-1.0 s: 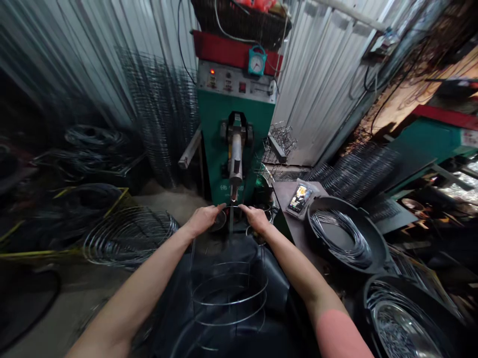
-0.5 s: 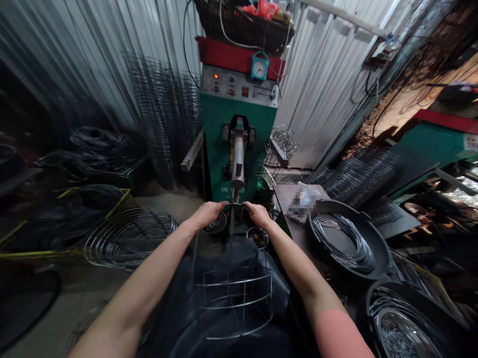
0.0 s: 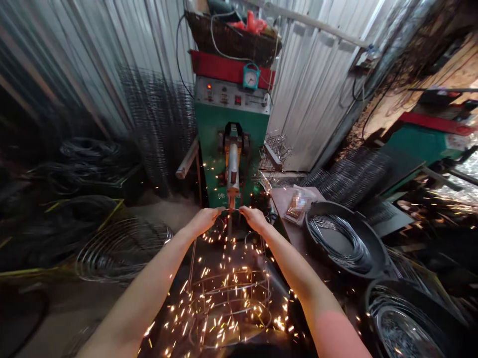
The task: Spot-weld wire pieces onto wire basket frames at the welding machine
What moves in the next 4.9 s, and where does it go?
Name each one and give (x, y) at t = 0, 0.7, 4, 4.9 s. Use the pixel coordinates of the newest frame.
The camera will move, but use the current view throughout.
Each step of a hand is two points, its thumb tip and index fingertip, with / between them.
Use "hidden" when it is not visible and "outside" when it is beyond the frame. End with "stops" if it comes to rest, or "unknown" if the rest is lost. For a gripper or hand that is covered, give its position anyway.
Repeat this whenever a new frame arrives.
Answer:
wire basket frame: (230, 280) (228, 283) (200, 283) (205, 282)
right hand: (242, 213)/(239, 211) (242, 212)/(241, 212) outside (277, 273)/(278, 276)

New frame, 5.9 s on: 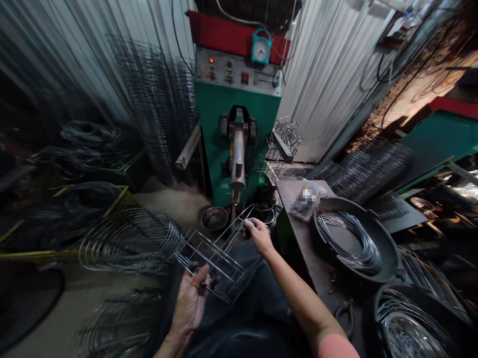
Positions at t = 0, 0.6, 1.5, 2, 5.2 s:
wire basket frame: (214, 259) (213, 249) (211, 240) (212, 242) hidden
small wire piece: (243, 221) (239, 212) hidden hidden hidden
left hand: (207, 269)/(200, 266) (206, 257)/(198, 254) (210, 245)/(198, 245) (208, 245)/(201, 245) unknown
right hand: (245, 220)/(245, 228) (241, 212)/(242, 217) (241, 221)/(241, 229) (240, 248)/(237, 248) (357, 263)/(357, 263)

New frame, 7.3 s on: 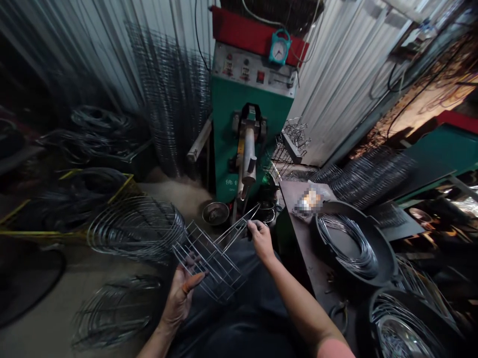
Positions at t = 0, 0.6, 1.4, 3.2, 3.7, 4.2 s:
wire basket frame: (212, 257) (220, 246) (221, 236) hidden hidden hidden
wire basket frame: hidden hidden hidden outside outside (68, 342)
small wire piece: (248, 222) (250, 212) (247, 201) hidden hidden hidden
left hand: (200, 272)/(194, 256) (207, 256)/(203, 248) (205, 242)/(201, 235) unknown
right hand: (249, 221)/(248, 230) (252, 212)/(250, 222) (247, 201)/(246, 207) unknown

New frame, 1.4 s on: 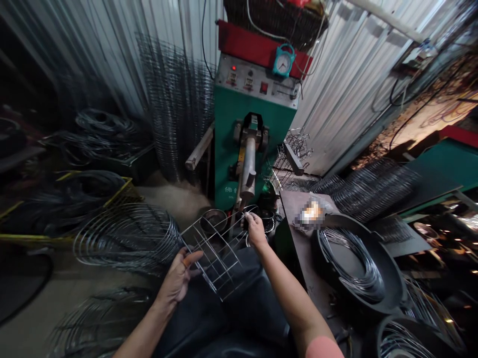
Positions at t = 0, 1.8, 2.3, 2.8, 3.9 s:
wire basket frame: hidden outside outside outside (197, 282)

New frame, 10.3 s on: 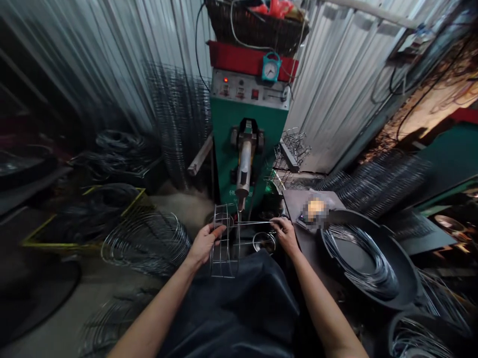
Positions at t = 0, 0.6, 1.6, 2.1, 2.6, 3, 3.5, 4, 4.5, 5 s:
wire basket frame: (238, 239) (237, 235) (237, 230) (237, 231) (239, 227) (240, 226) (240, 224) (237, 224) (232, 244) (237, 276)
left hand: (226, 228)/(223, 227) (227, 222)/(224, 223) (229, 215)/(226, 217) (229, 214)/(226, 215) (227, 212)/(224, 214) (228, 213)/(225, 215) (229, 211)/(225, 213) (230, 206)/(224, 209) (221, 228)/(217, 229) (201, 340)/(212, 278)
right hand: (271, 222)/(269, 223) (271, 218)/(269, 218) (271, 214)/(269, 214) (277, 216)/(273, 214) (277, 226)/(273, 226) (265, 218)/(263, 218) (263, 215)/(262, 215) (261, 210)/(260, 212) (249, 250)/(250, 242) (254, 243)/(246, 248)

